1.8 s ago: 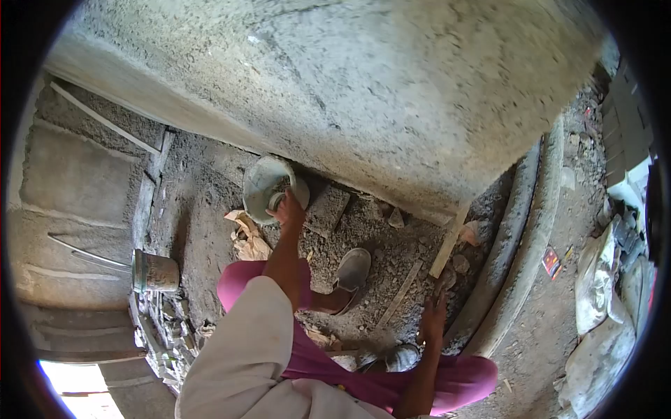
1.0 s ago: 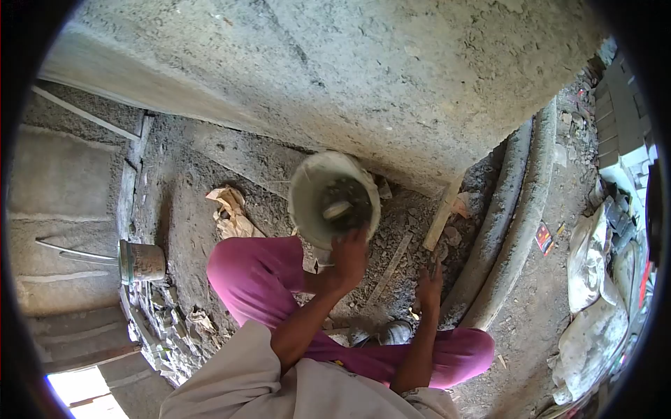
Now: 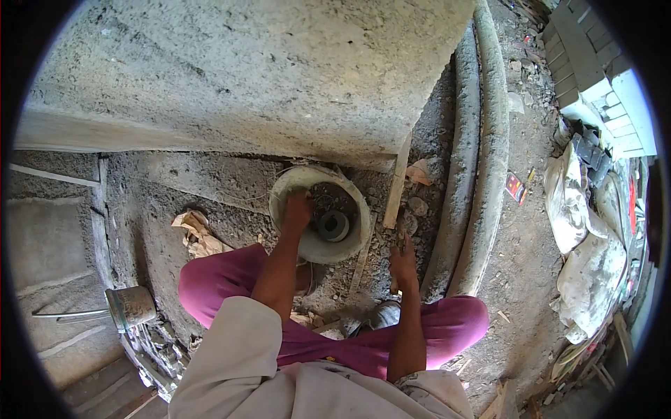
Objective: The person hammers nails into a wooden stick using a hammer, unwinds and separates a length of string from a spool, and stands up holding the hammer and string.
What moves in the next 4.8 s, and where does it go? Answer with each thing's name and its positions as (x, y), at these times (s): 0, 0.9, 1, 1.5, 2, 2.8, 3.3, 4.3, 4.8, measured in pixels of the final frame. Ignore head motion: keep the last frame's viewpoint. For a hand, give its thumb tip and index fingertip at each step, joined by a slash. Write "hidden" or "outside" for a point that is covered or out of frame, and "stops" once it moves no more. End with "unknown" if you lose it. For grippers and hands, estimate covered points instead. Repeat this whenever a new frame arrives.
claw hammer with wooden handle: (402, 239) (404, 236) (404, 235) (402, 239) (400, 239) (402, 240) (462, 241) (483, 218) (466, 195)
left hand: (308, 199)/(308, 195) (315, 206)/(313, 206) (316, 201)/(318, 204) (340, 228)/(341, 187) (560, 250)/(591, 179) (452, 160)/(460, 150) (432, 143)/(438, 143) (428, 135)/(423, 129) (426, 132)/(419, 129)
right hand: (394, 246)/(405, 233) (394, 247)/(406, 233) (394, 246)/(407, 233) (392, 248)/(407, 237) (386, 254)/(403, 238) (389, 251)/(407, 240) (444, 258)/(465, 248) (465, 253)/(474, 231) (452, 224)/(465, 206)

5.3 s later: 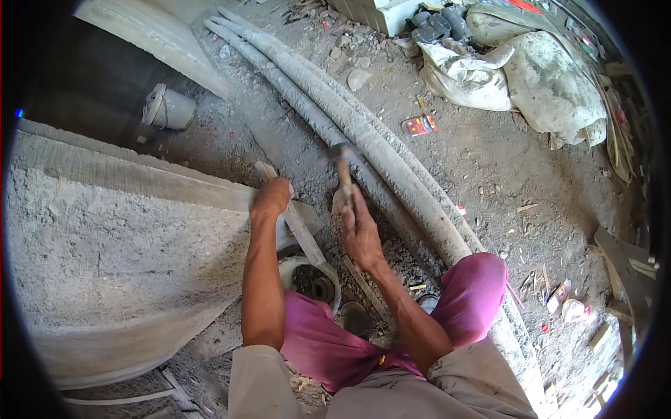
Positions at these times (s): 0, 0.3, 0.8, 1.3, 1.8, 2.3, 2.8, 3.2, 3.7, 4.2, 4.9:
claw hammer with wooden handle: (345, 182) (340, 191) (362, 187) (323, 198) (331, 187) (319, 201) (338, 187) (331, 191) (367, 170) (353, 178) (361, 174)
left hand: (286, 190)/(285, 192) (285, 192)/(284, 190) (278, 236)/(273, 237) (285, 227)/(310, 230) stops
right hand: (343, 212)/(350, 188) (342, 223)/(346, 203) (365, 221)/(368, 202) (331, 227)/(335, 207) (337, 217)/(340, 198) (335, 225)/(338, 207) (340, 219)/(342, 204) (343, 219)/(349, 200) (366, 200)/(376, 184) (347, 216)/(349, 199) (357, 212)/(360, 196)

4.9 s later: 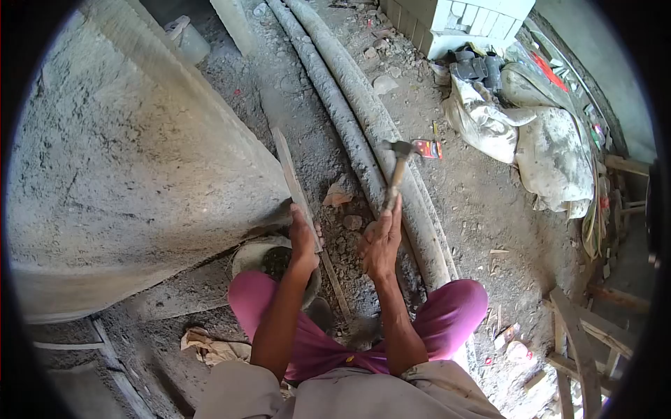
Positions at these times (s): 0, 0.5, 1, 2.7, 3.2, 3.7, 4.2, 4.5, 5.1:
claw hammer with wooden handle: (396, 178) (365, 182) (347, 196) hidden hidden hidden hidden (376, 263) (387, 208)
right hand: (385, 212)/(385, 198) (346, 219)/(354, 194) (353, 225)/(363, 201) unknown

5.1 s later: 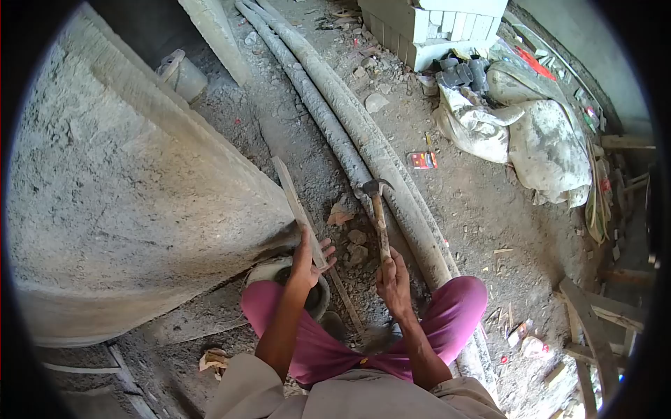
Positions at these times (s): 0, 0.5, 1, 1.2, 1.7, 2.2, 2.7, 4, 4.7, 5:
claw hammer with wooden handle: (381, 222) (338, 217) (362, 201) (332, 216) (341, 211) (345, 214) (360, 207) (349, 209) (409, 195) (362, 211)
right hand: (387, 257)/(384, 246) (343, 255)/(351, 235) (358, 247)/(367, 226) (353, 247)/(362, 228) (359, 243)/(367, 220) (351, 251)/(359, 226) (366, 244)/(372, 224) (362, 245)/(366, 226) (389, 238)/(397, 220) (370, 250)/(371, 233)

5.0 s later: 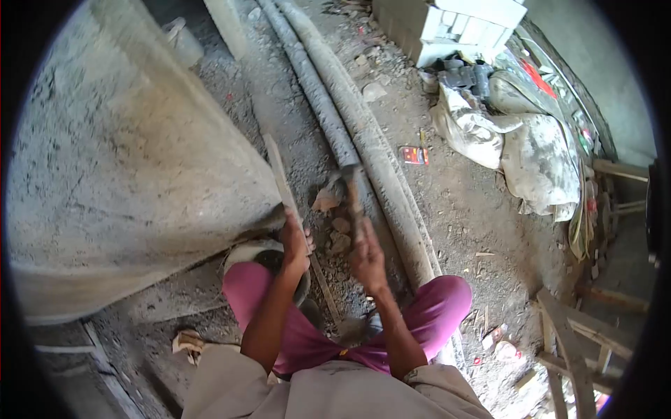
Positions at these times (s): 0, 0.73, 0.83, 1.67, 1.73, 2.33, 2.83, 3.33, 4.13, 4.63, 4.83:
claw hammer with wooden handle: (354, 200) (343, 200) (336, 198) (361, 170) (394, 171) (398, 184) (348, 196) (322, 203) (406, 185) (362, 223) (351, 259)
left hand: (286, 210)/(303, 220) (287, 210)/(304, 221) (287, 210)/(305, 219) (286, 211)/(301, 218) (286, 210)/(301, 218) (287, 210)/(302, 219) (286, 209)/(303, 219) (287, 212)/(301, 217) (288, 211)/(300, 215) (293, 209)/(302, 217) (304, 212)/(303, 217)
right hand: (359, 241)/(361, 224) (347, 240)/(351, 226) (341, 237)/(347, 220) (361, 218)/(368, 195) (383, 215)/(394, 196) (363, 229)/(370, 211) (353, 238)/(361, 219) (343, 232)/(352, 212) (386, 218)/(390, 202) (368, 253)/(373, 236) (356, 277)/(361, 266)

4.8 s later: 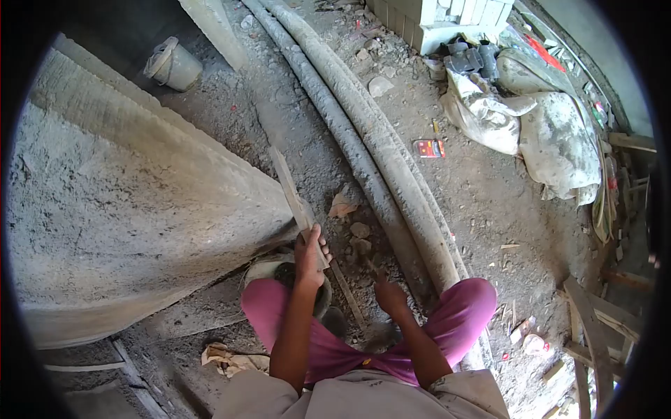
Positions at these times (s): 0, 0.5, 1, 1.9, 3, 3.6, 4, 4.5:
left hand: (316, 226)/(316, 230) (288, 257)/(287, 251) (276, 286)/(276, 282) (302, 269)/(300, 268) (301, 272)/(295, 267) (304, 270)/(297, 269) (306, 281)/(301, 276) (329, 187)/(336, 178)

